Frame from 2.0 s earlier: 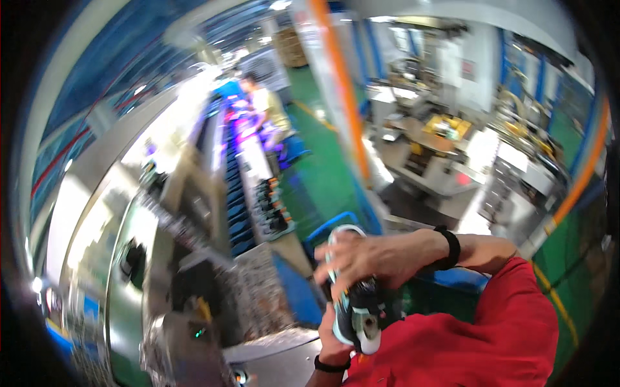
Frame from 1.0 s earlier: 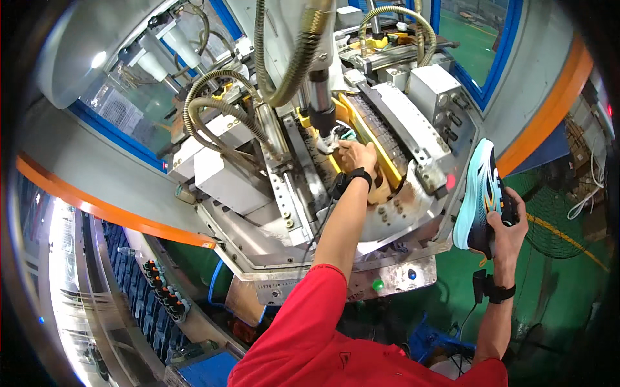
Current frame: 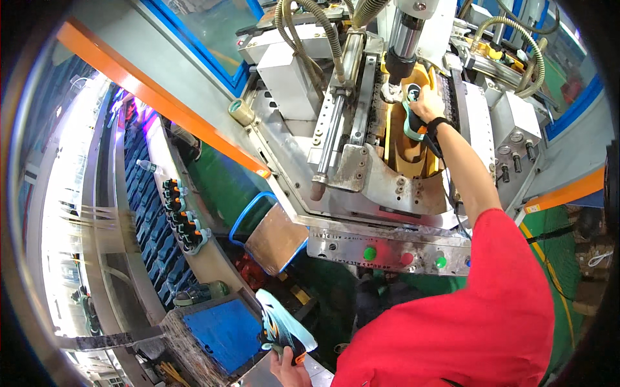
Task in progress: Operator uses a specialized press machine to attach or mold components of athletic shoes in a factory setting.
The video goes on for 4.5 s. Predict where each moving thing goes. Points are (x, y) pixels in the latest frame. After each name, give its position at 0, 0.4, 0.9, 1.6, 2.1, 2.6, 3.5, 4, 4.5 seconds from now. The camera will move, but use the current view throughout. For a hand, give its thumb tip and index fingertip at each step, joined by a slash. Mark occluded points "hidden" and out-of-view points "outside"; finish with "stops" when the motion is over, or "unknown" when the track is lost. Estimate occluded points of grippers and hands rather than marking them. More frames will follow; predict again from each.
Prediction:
black and turquoise sneaker: (415, 111) (406, 120) stops
black and turquoise sneaker: (284, 327) (301, 352) (297, 383) outside stops
pair of black and turquoise sneakers: hidden hidden (234, 376) (234, 376) (231, 379) outside hidden hidden hidden
black and turquoise sneaker: hidden hidden outside outside outside outside (457, 219) (537, 187) (418, 109)
black and turquoise sneaker: hidden hidden hidden hidden hidden hidden (503, 146) (428, 102) (368, 202)
left hand: (297, 352)/(290, 344) (317, 358)/(313, 353) (304, 379)/(304, 377) outside (234, 375)/(234, 379) outside (442, 238)/(424, 196) (435, 124)/(408, 103) (352, 247)/(339, 218)
right hand: (415, 100)/(424, 93) (390, 149)/(390, 144) (343, 219)/(337, 213) outside outside outside (464, 242)/(476, 209) (543, 195)/(553, 180) (419, 97)/(432, 87)

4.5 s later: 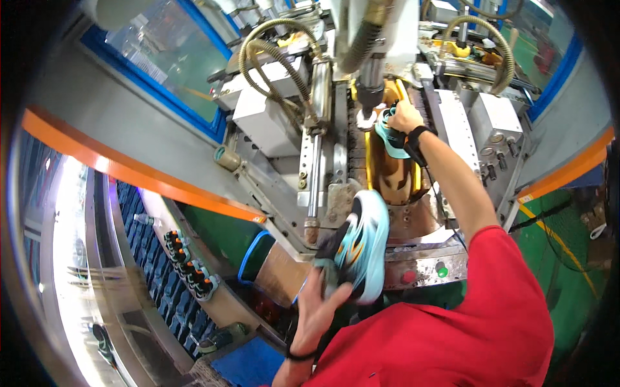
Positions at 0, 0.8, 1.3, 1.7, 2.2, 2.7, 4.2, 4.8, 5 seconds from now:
black and turquoise sneaker: (356, 248) (327, 375) outside outside stops
black and turquoise sneaker: hidden outside outside outside outside (315, 350) (395, 132) (387, 143) (387, 143)
black and turquoise sneaker: hidden hidden hidden hidden hidden hidden (343, 265) (309, 360) (325, 385)
left hand: (350, 284)/(334, 260) (333, 377)/(332, 376) outside outside outside (315, 366)/(307, 345) (333, 297)/(319, 271) (315, 375)/(310, 369) outside
right hand: (392, 121)/(404, 107) (350, 250)/(343, 247) outside outside outside (341, 371)/(330, 331) (393, 119)/(398, 112) (353, 255)/(350, 251) (348, 251)/(343, 248)

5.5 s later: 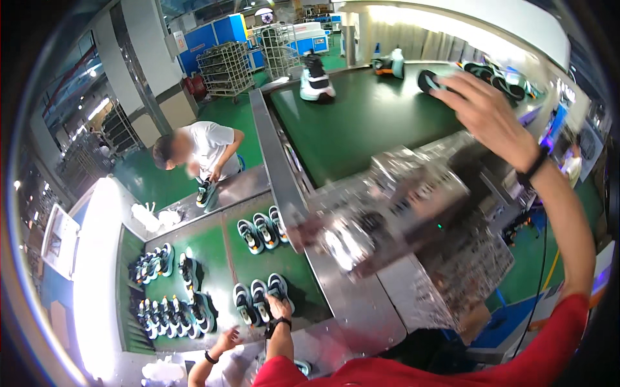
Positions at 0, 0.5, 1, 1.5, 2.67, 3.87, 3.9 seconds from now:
black and turquoise sneaker: (280, 293) (277, 279) hidden hidden hidden (291, 307) (291, 307)
black and turquoise sneaker: (316, 79) (321, 85) (561, 216) hidden hidden hidden hidden
left hand: (284, 300)/(265, 291) (291, 301)/(273, 296) (384, 328)/(389, 308) outside unknown
right hand: (466, 108)/(443, 90) (355, 71)/(339, 64) (552, 241)/(561, 215) unknown

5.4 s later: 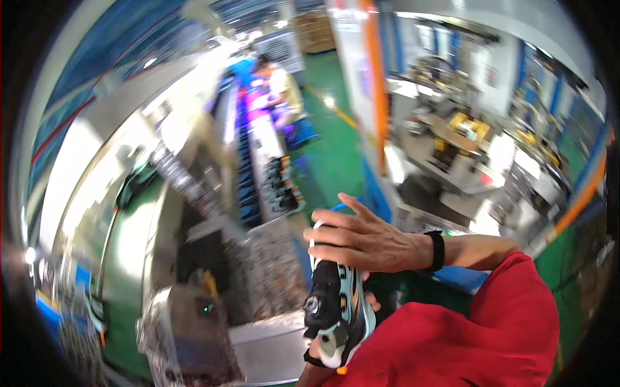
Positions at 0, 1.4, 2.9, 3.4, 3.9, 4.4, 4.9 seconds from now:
black and turquoise sneaker: hidden (508, 173) outside outside outside stops
black and turquoise sneaker: (339, 298) (554, 152) hidden hidden hidden hidden hidden
black and turquoise sneaker: (96, 314) (96, 314) (96, 314) (96, 318) (114, 257) (361, 244) (538, 226)
left hand: (313, 294)/(350, 270) (501, 179)/(499, 180) outside outside (296, 349)/(296, 329) (352, 246)/(347, 231) (516, 205)/(509, 202)
right hand: (347, 259)/(315, 251) (552, 178)/(554, 177) (233, 229)/(213, 225) (104, 311)/(85, 302) (115, 233)/(117, 218) (400, 289)/(395, 234) (536, 238)/(542, 230)

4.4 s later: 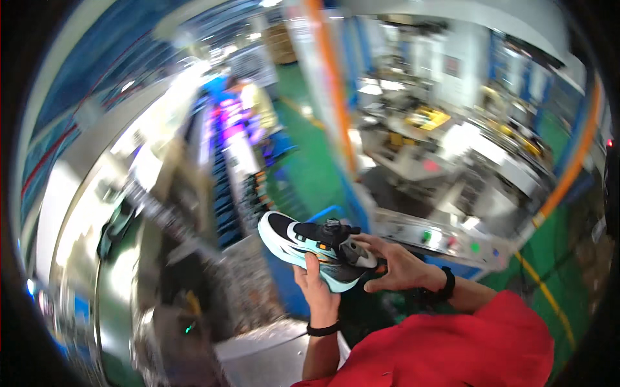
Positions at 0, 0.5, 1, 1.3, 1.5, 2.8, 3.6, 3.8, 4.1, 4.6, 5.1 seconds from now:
black and turquoise sneaker: (522, 107) (522, 107) (476, 149) (488, 139) (475, 99) outside hidden hidden hidden hidden hidden
black and turquoise sneaker: hidden hidden (520, 110) (520, 110) (520, 110) (520, 110) (520, 110) (520, 110) (520, 110) (520, 110) (480, 151)
black and turquoise sneaker: (316, 251) (521, 204) (546, 191) (515, 146) (471, 156) hidden hidden hidden (457, 117) hidden hidden
black and turquoise sneaker: hidden hidden hidden hidden hidden (114, 310) (262, 294) (357, 254) (479, 187) (567, 175) (555, 168)
left hand: (310, 254)/(306, 239) (494, 187)/(487, 184) (480, 168)/(465, 157) (482, 157)/(479, 159) (454, 173)/(444, 174) outside (262, 316)/(293, 288) (334, 263)/(364, 244) (460, 215)/(440, 195) (525, 174)/(513, 168) (489, 165)/(475, 157)
right hand: (365, 292)/(355, 237) (521, 216)/(527, 207) (551, 201)/(556, 197) (516, 138)/(522, 139) (469, 148)/(476, 146) (128, 275)/(108, 255) (281, 270)/(247, 251) (377, 239)/(352, 219) (466, 222)/(475, 194) (559, 216)/(563, 211) (560, 198)/(566, 193)

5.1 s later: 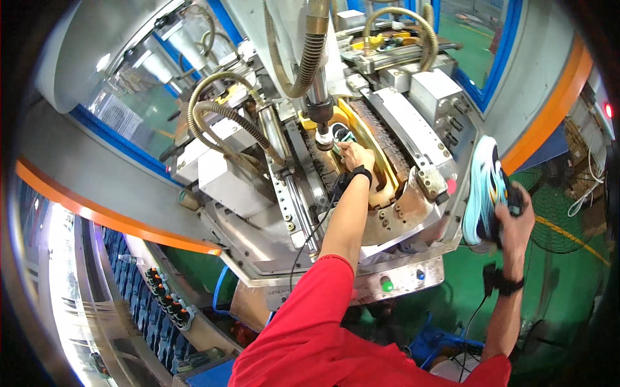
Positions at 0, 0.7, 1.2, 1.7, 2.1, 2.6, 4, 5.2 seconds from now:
black and turquoise sneaker: (343, 138) (182, 322) outside outside outside outside hidden hidden
black and turquoise sneaker: (395, 41) (395, 41) (395, 41) (395, 41) (395, 41) (395, 41) (395, 41) (171, 326)
black and turquoise sneaker: (489, 193) (316, 162) (290, 200) (290, 200) hidden hidden hidden hidden
black and turquoise sneaker: hidden hidden hidden hidden hidden hidden (446, 223) (310, 162)
left hand: (364, 150)/(340, 147) (239, 371)/(224, 353) outside outside outside outside (387, 208)/(377, 205) (242, 373)/(233, 366)
right hand: (501, 206)/(513, 186) (322, 153)/(329, 137) (308, 283)/(306, 279) (198, 318)/(189, 315) unknown

